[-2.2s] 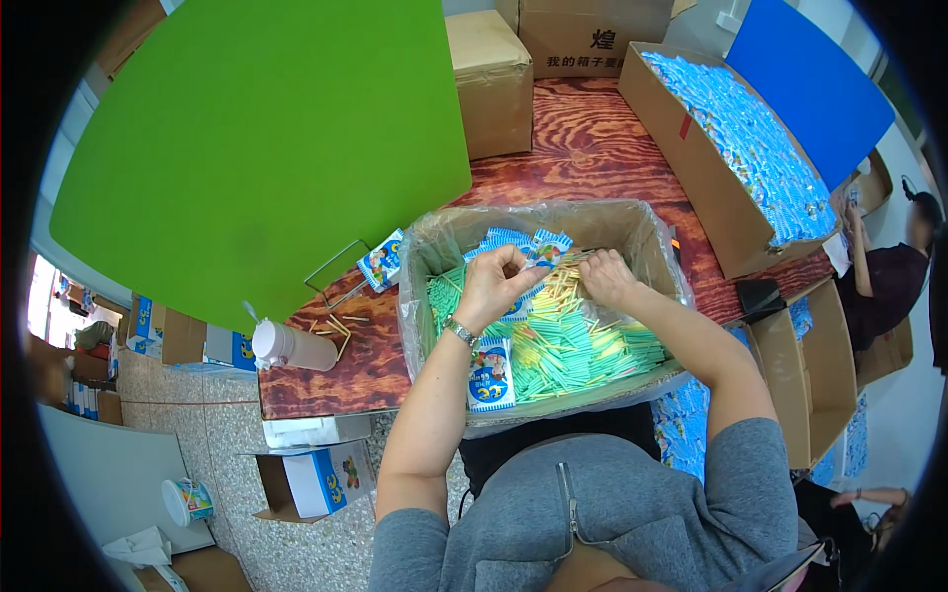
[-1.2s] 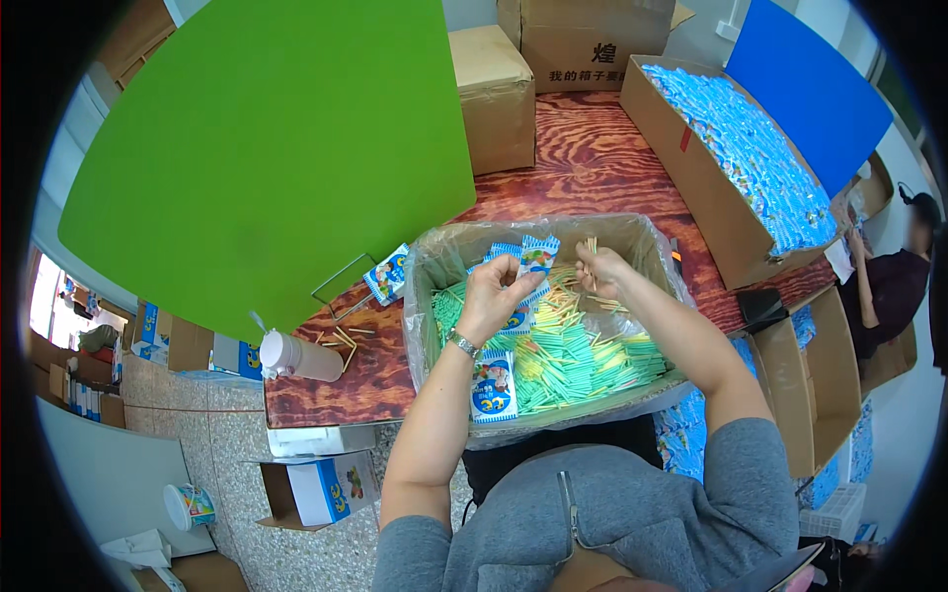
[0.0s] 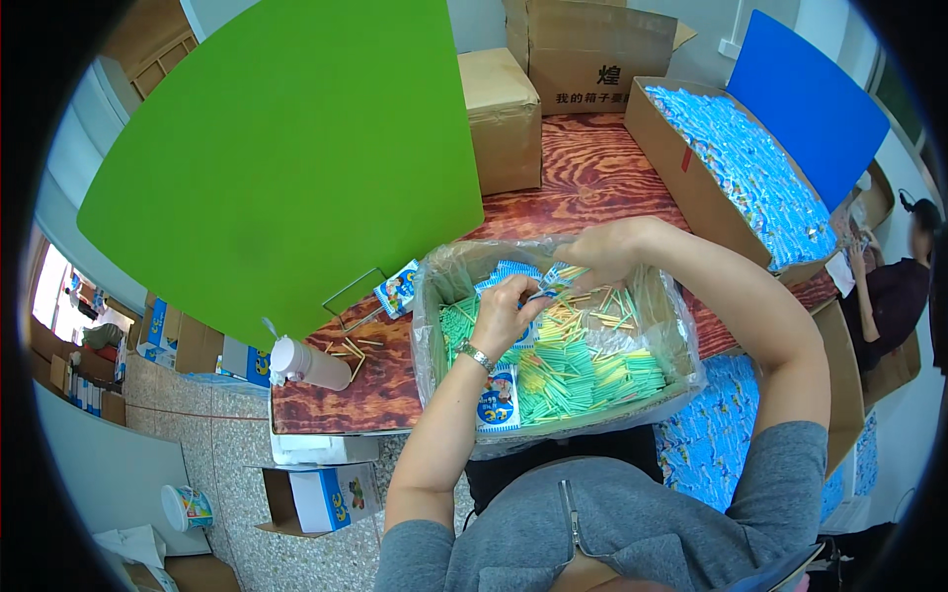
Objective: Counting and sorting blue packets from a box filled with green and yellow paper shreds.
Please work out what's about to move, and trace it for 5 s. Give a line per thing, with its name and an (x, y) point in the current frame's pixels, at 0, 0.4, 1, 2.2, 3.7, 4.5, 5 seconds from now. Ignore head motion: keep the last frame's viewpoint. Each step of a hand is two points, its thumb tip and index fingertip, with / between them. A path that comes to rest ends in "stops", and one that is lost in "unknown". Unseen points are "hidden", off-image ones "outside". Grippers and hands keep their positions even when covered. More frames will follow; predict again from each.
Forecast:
blue striped cartoon packet: (551, 283) (543, 276) (511, 328) (511, 326) hidden hidden hidden
blue striped cartoon packet: (496, 398) (496, 398) (496, 398) (496, 398) (538, 298) (546, 306) (542, 305)
left hand: (549, 301)/(535, 292) (540, 296)/(537, 292) (463, 260)/(466, 248) (475, 312)/(478, 300) (546, 298)/(520, 315) (552, 304)/(528, 320) (550, 306)/(540, 315)
right hand: (579, 297)/(571, 270) (553, 285)/(539, 238) (510, 342)/(508, 320) (510, 374)/(506, 361) (619, 315)/(617, 310) (609, 309)/(610, 288) (609, 302)/(597, 285)

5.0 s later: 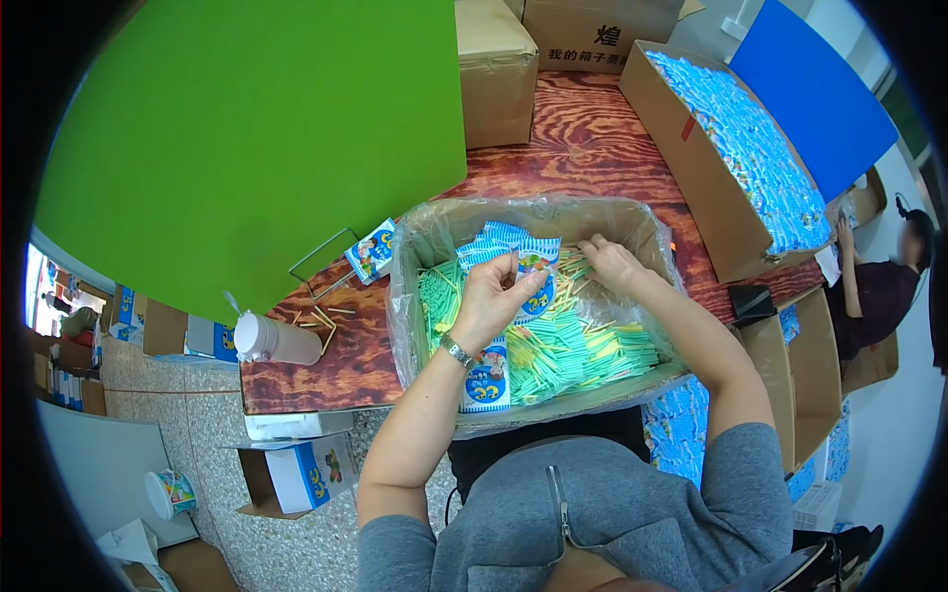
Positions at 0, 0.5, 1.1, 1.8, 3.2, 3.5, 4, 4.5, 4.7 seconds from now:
blue striped cartoon packet: (535, 274) (537, 276) (529, 276) (587, 317) (553, 286) (556, 285) (526, 268) stops
left hand: (545, 276)/(532, 285) (541, 280)/(530, 286) (540, 275)/(511, 291) (572, 332)/(570, 329) (534, 299)/(543, 287) (536, 299)/(543, 289) (532, 268)/(517, 278) (526, 263)/(512, 279) (531, 263)/(510, 284)
right hand: (599, 270)/(587, 251) (591, 265)/(588, 257) (586, 266)/(584, 260) (591, 269)/(591, 260) (570, 246)/(567, 258) (568, 242)/(561, 257) (570, 235)/(565, 246) (568, 239)/(561, 253) (563, 248)/(562, 260)

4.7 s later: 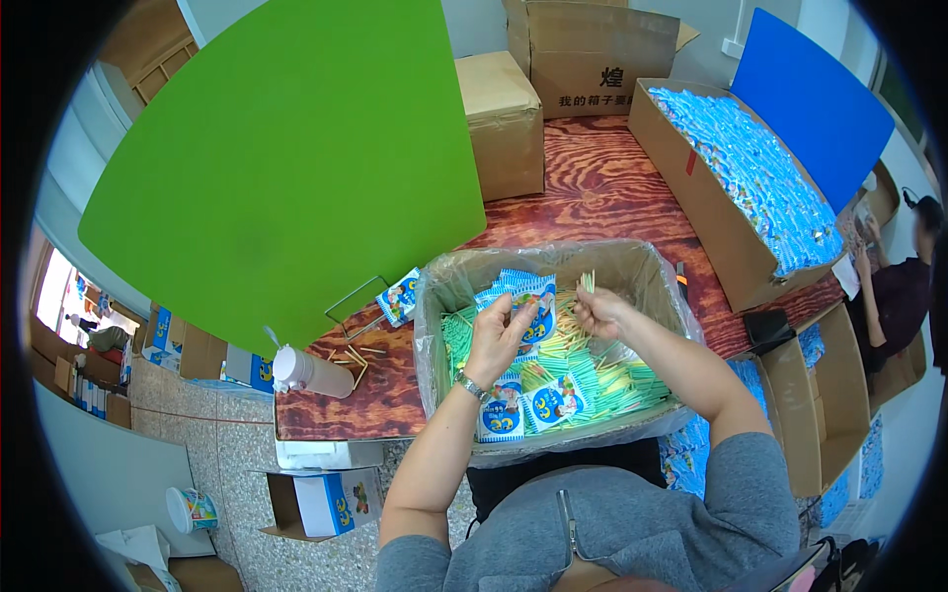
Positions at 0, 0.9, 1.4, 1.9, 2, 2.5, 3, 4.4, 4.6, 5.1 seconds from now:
blue striped cartoon packet: (536, 311) (530, 307) (529, 310) (522, 318) (522, 318) (515, 321) (511, 330) hidden hidden (521, 347)
blue striped cartoon packet: (554, 404) (554, 404) (554, 404) (554, 404) (554, 404) (554, 404) (554, 404) (556, 344) (556, 330) (519, 296)
bunch of yellow and green sticks: (587, 292) (565, 295) (537, 297) (520, 296) hidden hidden hidden hidden hidden hidden
left hand: (537, 305)/(519, 324) (539, 311)/(522, 308) (534, 313)/(528, 301) (531, 305)/(523, 294) (531, 305)/(522, 295) (530, 307)/(519, 300) (448, 280)/(470, 272) (556, 349)/(537, 353) (551, 326)/(540, 341) (530, 311)/(510, 321)
right hand: (576, 290)/(575, 302) (574, 312)/(590, 296) (549, 321)/(548, 277) (524, 311)/(530, 281) (530, 301)/(522, 271) (537, 317)/(497, 283) (530, 321)/(521, 305) (563, 332)/(571, 321) (555, 307)/(565, 304) (543, 282)/(534, 274)

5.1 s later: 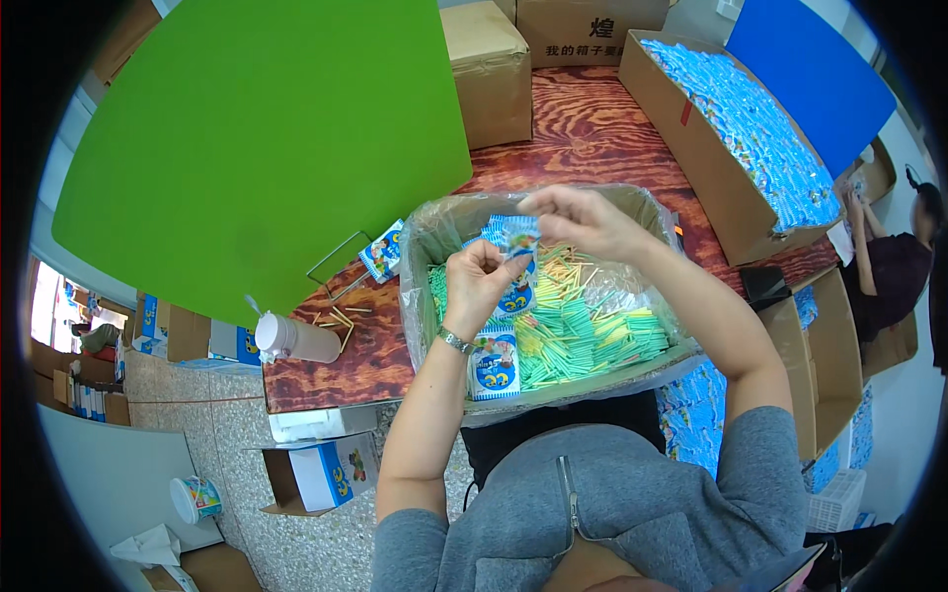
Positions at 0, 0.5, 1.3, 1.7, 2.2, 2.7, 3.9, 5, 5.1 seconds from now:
blue striped cartoon packet: (514, 241) (514, 244) (517, 245) (517, 246) (525, 249) (524, 243) (510, 288) hidden hidden
blue striped cartoon packet: (495, 366) (495, 366) (495, 366) (495, 366) (495, 366) (495, 366) (495, 366) (509, 298) (522, 287)
bunch of yellow and green sticks: hidden hidden (585, 243) (575, 221) (556, 232) hidden hidden hidden hidden
left hand: (526, 258)/(504, 269) (523, 259)/(503, 270) (523, 261)/(506, 270) (523, 261)/(506, 270) (528, 260)/(512, 254) (527, 256)/(513, 250) (458, 225)/(478, 225) (506, 298)/(503, 297) (519, 282)/(517, 285)
right hand: (539, 227)/(530, 218) (565, 250)/(566, 247) (578, 248)/(578, 258) (567, 226)/(567, 236) (573, 241)/(579, 223) (551, 237)/(521, 188) (509, 336)/(513, 323) (519, 267)/(524, 254) (525, 257)/(533, 245)

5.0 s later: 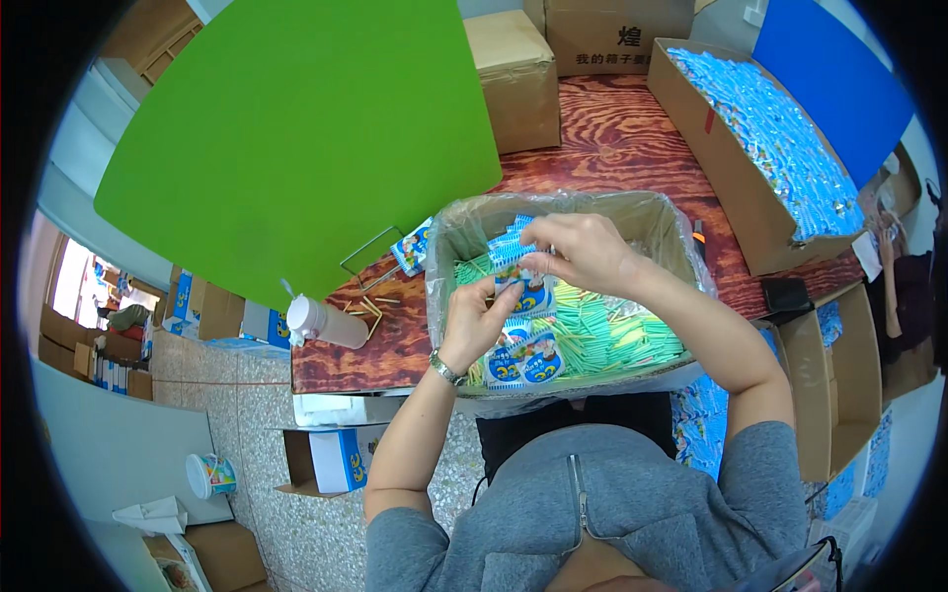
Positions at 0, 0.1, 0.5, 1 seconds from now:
blue striped cartoon packet: (524, 290) (536, 280) (551, 236) (549, 242)
left hand: (522, 291)/(521, 291) (534, 275)/(533, 279) (557, 251)/(539, 267) (554, 259)/(534, 275)
right hand: (533, 261)/(538, 249) (538, 251)/(547, 240) (585, 244)/(588, 237) (590, 279)/(591, 250)

